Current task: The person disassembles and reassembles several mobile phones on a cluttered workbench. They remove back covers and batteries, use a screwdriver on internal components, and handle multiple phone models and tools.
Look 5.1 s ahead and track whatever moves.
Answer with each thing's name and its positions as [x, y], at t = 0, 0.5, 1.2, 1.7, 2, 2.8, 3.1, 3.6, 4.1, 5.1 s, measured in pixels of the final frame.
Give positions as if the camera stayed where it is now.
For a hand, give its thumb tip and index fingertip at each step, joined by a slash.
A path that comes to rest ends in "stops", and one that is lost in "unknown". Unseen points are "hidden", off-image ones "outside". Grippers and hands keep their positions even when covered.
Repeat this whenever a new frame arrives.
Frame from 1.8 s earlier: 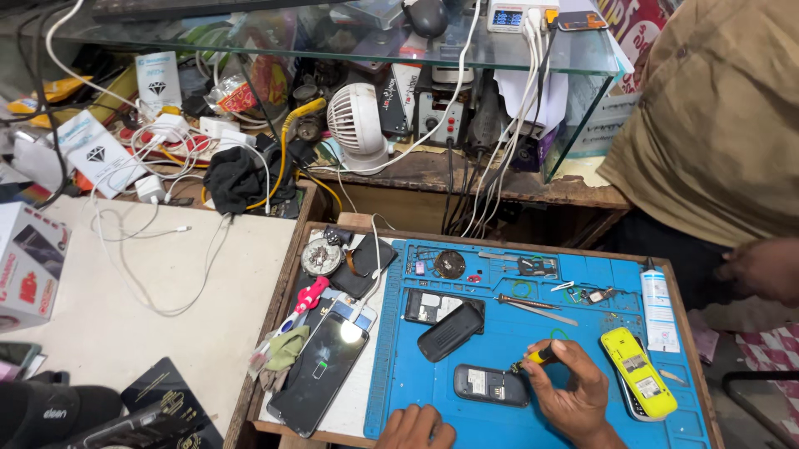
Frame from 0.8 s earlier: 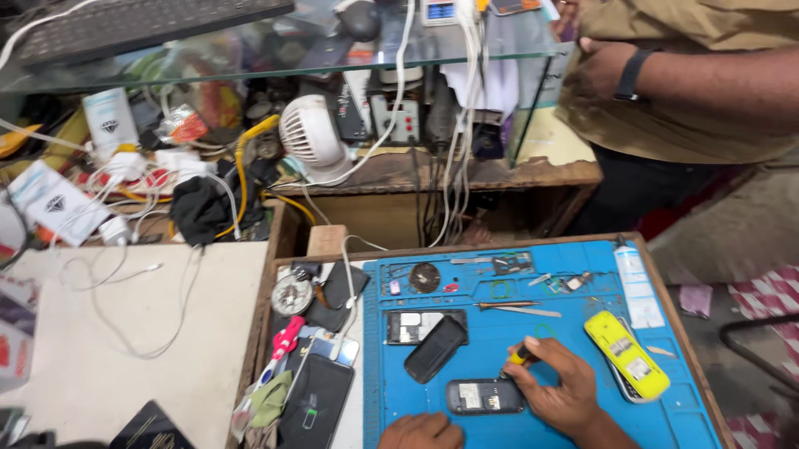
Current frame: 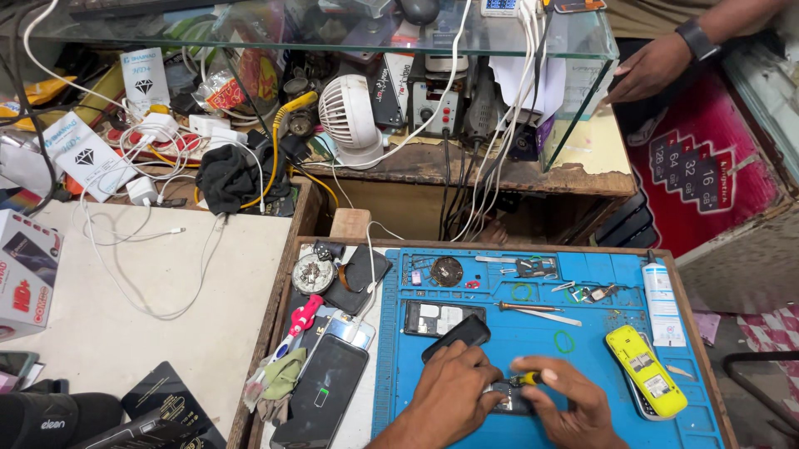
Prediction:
yellow and black screwdriver: [529, 378] [531, 377] [536, 381] [541, 382] [540, 380] [540, 380] [547, 380] [616, 356] [604, 353] [597, 357]
left hand: [500, 401]/[499, 381] [504, 403]/[501, 384] [512, 399]/[507, 383] [510, 395]/[510, 383] [508, 392]/[512, 381] [513, 393]/[513, 381] [513, 391]/[512, 385] [480, 361]/[486, 354] [458, 343]/[469, 342] [483, 289]/[489, 282]
right hand: [528, 392]/[549, 374] [534, 390]/[551, 371] [539, 391]/[565, 369] [543, 389]/[574, 372] [544, 392]/[572, 373] [534, 397]/[566, 375] [546, 393]/[573, 369] [609, 361]/[665, 350] [598, 361]/[648, 344] [585, 366]/[640, 351]

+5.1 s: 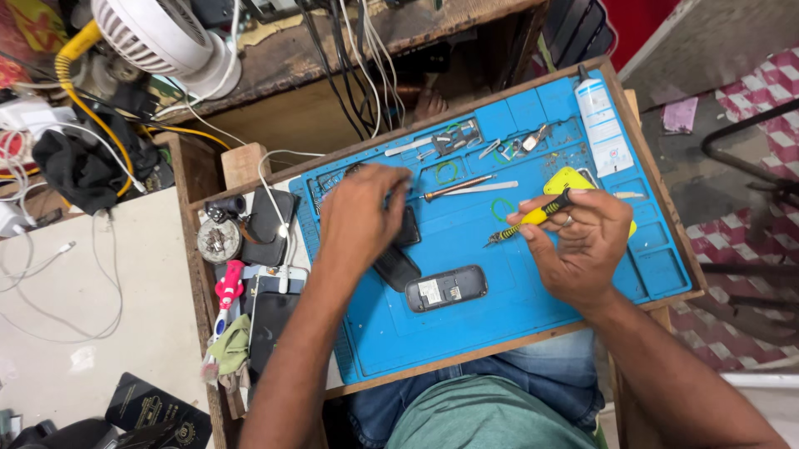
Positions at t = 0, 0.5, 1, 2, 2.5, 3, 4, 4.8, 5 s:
yellow and black screwdriver: [534, 217] [526, 219] [527, 219] [527, 216] [519, 217] [520, 219] [521, 219] [507, 246] [502, 265]
left hand: [402, 188]/[405, 177] [407, 172]/[410, 160] [416, 156]/[417, 156] [414, 151]/[416, 147] [403, 159]/[399, 156] [398, 174]/[389, 172] [427, 169]/[411, 168] [398, 208]/[390, 182] [423, 271]/[419, 236]
right hand: [526, 229]/[574, 197] [517, 230]/[560, 201] [520, 227]/[558, 198] [520, 222]/[553, 192] [515, 227]/[548, 196] [514, 228]/[548, 201] [514, 230]/[549, 202] [504, 254]/[534, 223] [498, 278]/[516, 248]

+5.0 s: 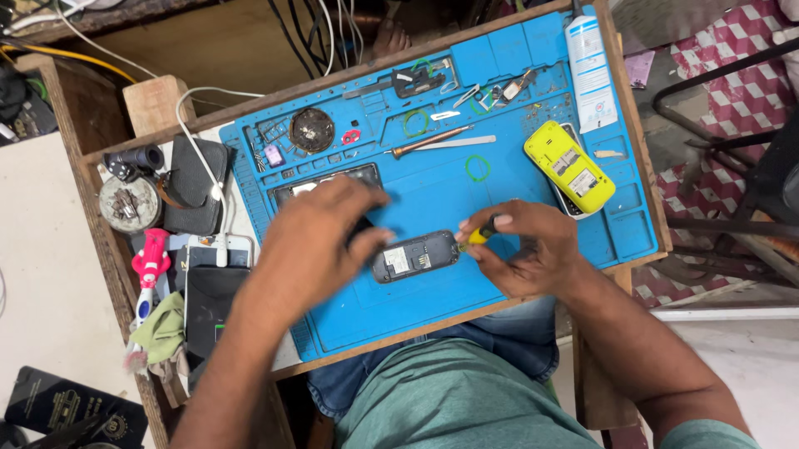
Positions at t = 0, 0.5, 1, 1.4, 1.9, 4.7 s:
yellow and black screwdriver: [478, 234] [480, 247] [483, 246] [480, 270] [476, 225] [471, 159]
small dark grey phone with open back: [416, 256] [417, 255] [418, 256] [418, 253] [419, 246] [454, 205]
left hand: [390, 241]/[385, 201] [403, 296]/[399, 243] [403, 297]/[396, 244] [403, 292]/[396, 243] [407, 287]/[400, 239] [495, 336]/[495, 314]
right hand: [471, 247]/[496, 217] [468, 255]/[491, 233] [469, 255]/[488, 238] [471, 272]/[478, 273] [456, 264]/[484, 241] unknown

